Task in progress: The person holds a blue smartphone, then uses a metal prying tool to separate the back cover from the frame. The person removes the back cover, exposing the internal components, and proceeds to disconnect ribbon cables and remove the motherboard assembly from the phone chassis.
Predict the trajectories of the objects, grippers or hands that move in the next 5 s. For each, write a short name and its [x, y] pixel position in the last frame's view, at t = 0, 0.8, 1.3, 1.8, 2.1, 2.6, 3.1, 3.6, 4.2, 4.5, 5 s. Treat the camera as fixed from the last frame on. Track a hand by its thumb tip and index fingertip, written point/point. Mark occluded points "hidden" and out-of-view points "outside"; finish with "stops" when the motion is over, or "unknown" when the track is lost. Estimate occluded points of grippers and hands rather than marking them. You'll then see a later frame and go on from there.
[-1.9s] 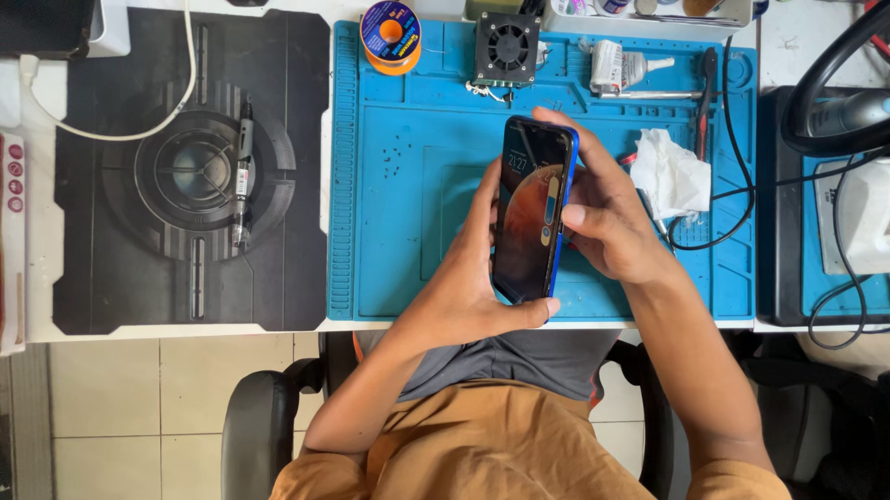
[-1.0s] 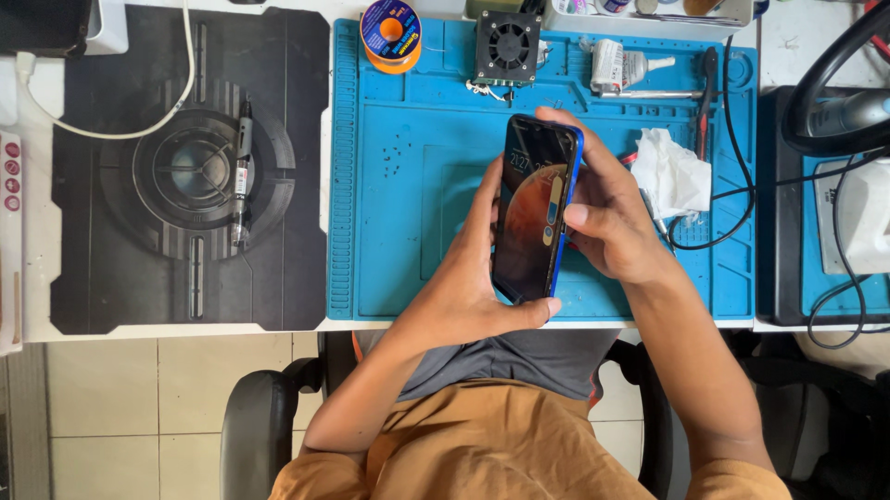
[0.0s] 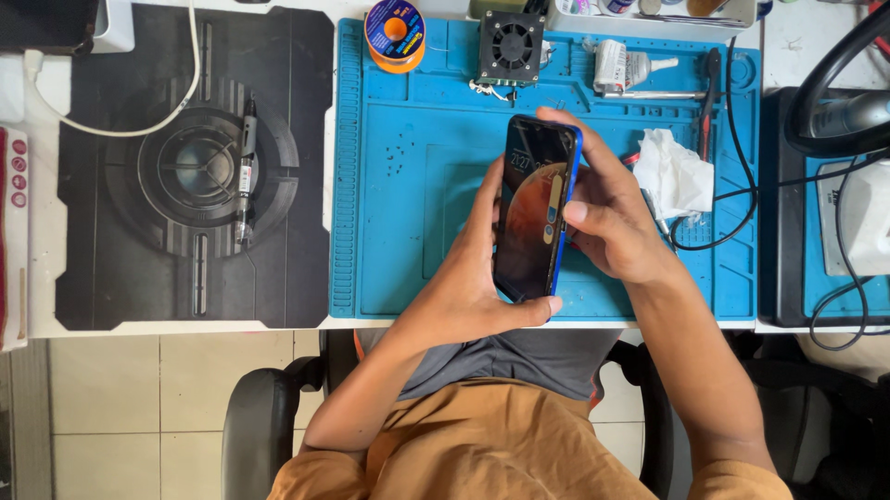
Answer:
right hand: [568, 213]/[546, 116] [563, 214]/[541, 117] [587, 192]/[547, 120] [576, 196]/[553, 124] [578, 195]/[552, 123] [576, 196]/[552, 125] [562, 211]/[538, 118] stops

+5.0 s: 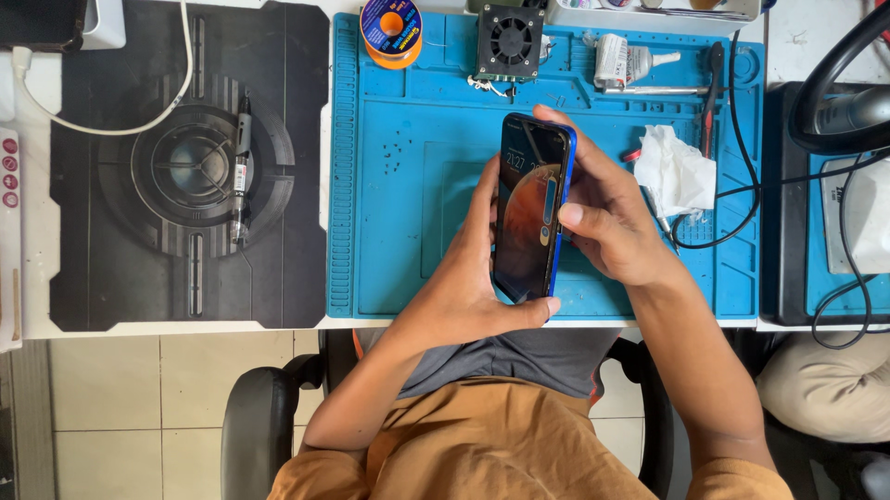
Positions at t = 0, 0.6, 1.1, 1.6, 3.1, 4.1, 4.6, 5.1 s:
right hand: [562, 215]/[541, 117] [569, 214]/[539, 116] [563, 210]/[541, 116] [565, 209]/[544, 115] [582, 197]/[554, 124] [569, 208]/[544, 117] stops

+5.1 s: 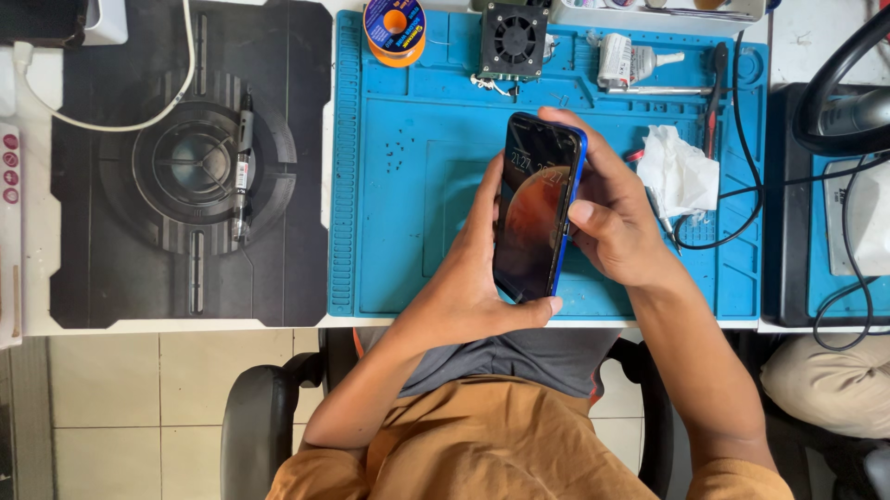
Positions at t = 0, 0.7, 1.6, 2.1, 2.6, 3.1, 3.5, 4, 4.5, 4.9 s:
right hand: [574, 210]/[550, 117] [573, 213]/[546, 116] [586, 191]/[554, 115] [584, 195]/[557, 118] [587, 196]/[558, 117] [587, 194]/[558, 117] [573, 211]/[544, 119] stops

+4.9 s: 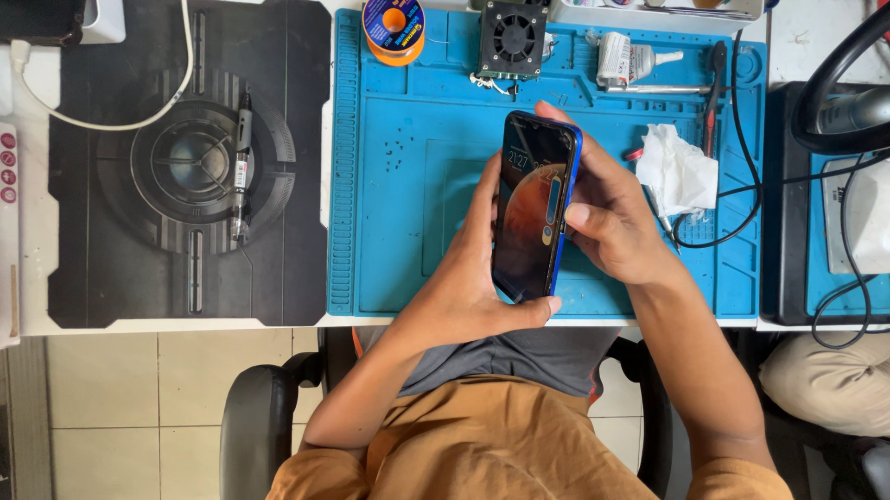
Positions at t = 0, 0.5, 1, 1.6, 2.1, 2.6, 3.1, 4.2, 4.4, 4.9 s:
smartphone body with black screen: [534, 207] [533, 207] [533, 207] [533, 207] [522, 199] [490, 188] [488, 208] [504, 243] [504, 245] [496, 255]
blue phone back cover: [565, 212] [564, 213] [563, 213] [565, 214] [551, 198] [526, 184] [531, 203] [510, 213] [509, 214] [496, 246]
left hand: [553, 304]/[496, 150] [554, 304]/[497, 149] [553, 304]/[496, 149] [552, 306]/[497, 150] [548, 295]/[481, 150] [546, 268]/[440, 140] [539, 292]/[430, 158] [447, 269]/[479, 206] [445, 268]/[486, 210] [472, 254]/[548, 251]
right hand: [569, 214]/[544, 116] [568, 211]/[543, 115] [570, 211]/[542, 114] [571, 213]/[542, 118] [562, 217]/[525, 147] [541, 234]/[534, 192] [542, 232]/[537, 192] [598, 256]/[578, 230] [585, 250]/[568, 218] [597, 263]/[563, 250]

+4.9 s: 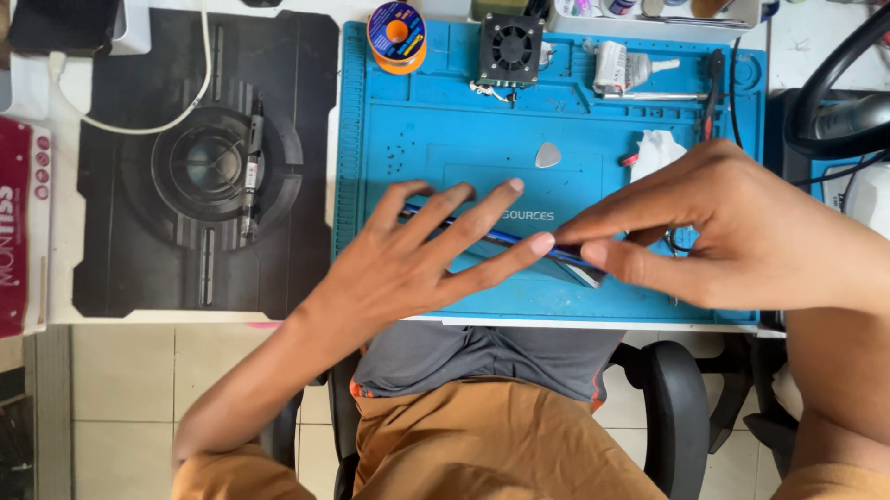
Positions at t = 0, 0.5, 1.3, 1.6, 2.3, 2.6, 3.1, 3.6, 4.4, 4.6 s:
smartphone body with black screen: [498, 244] [486, 230] [482, 231] [484, 231] [492, 232] [492, 236] [496, 235] [504, 224] [525, 237] [528, 240]
blue phone back cover: [498, 236] [490, 226] [495, 236] [495, 234] [494, 231] [495, 235] [496, 232] [500, 216] [540, 204] [542, 208]
left hand: [476, 245]/[548, 240] [455, 231]/[546, 233] [451, 234]/[543, 248] [455, 235]/[543, 242] [451, 223]/[540, 243] [452, 225]/[537, 246] [453, 220]/[540, 245] [449, 221]/[535, 217] [459, 271]/[529, 205] [460, 267]/[530, 208]
right hand: [598, 253]/[565, 240] [591, 261]/[559, 238] [567, 278]/[538, 241] [559, 279]/[536, 243] [584, 285]/[539, 245] [575, 282]/[546, 250] [569, 279]/[553, 248] [575, 267]/[577, 229] [627, 268]/[616, 222] [630, 278]/[613, 230]

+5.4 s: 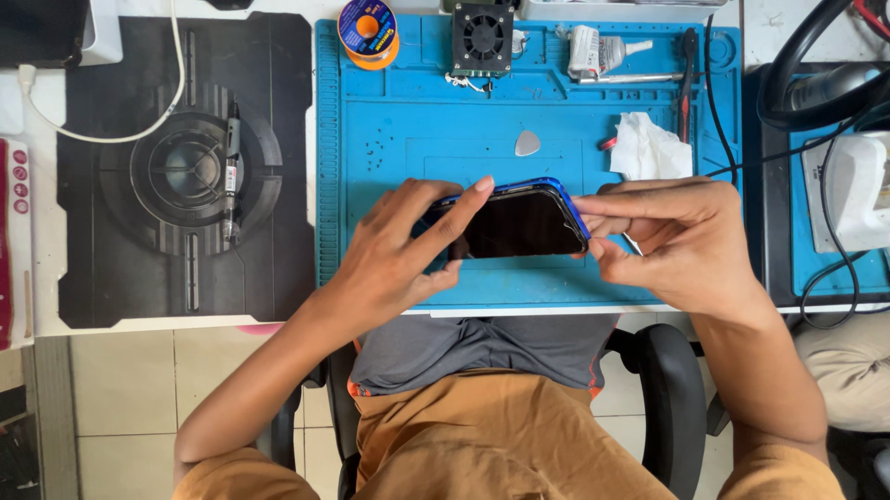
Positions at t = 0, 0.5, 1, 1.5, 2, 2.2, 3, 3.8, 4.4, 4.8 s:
smartphone body with black screen: [505, 224] [515, 227] [517, 227] [513, 220] [482, 213] [474, 202] [420, 179] [307, 164] [257, 156] [281, 154]
blue phone back cover: [509, 186] [513, 180] [517, 183] [519, 167] [498, 168] [493, 156] [479, 164] [506, 79] [530, 121] [537, 118]
left hand: [457, 259]/[490, 187] [483, 280]/[489, 183] [483, 274]/[488, 186] [486, 276]/[474, 176] [480, 269]/[429, 156] [482, 270]/[426, 155] [462, 276]/[394, 149] [365, 232]/[318, 130] [329, 228]/[275, 126] [349, 226]/[292, 121]
right hand: [594, 249]/[580, 197] [622, 238]/[602, 201] [614, 245]/[593, 194] [596, 237]/[589, 190] [540, 215]/[551, 183] [536, 203]/[545, 168] [537, 104]/[526, 62] [601, 22]/[585, 20] [628, 96]/[624, 95] [625, 129]/[634, 101]

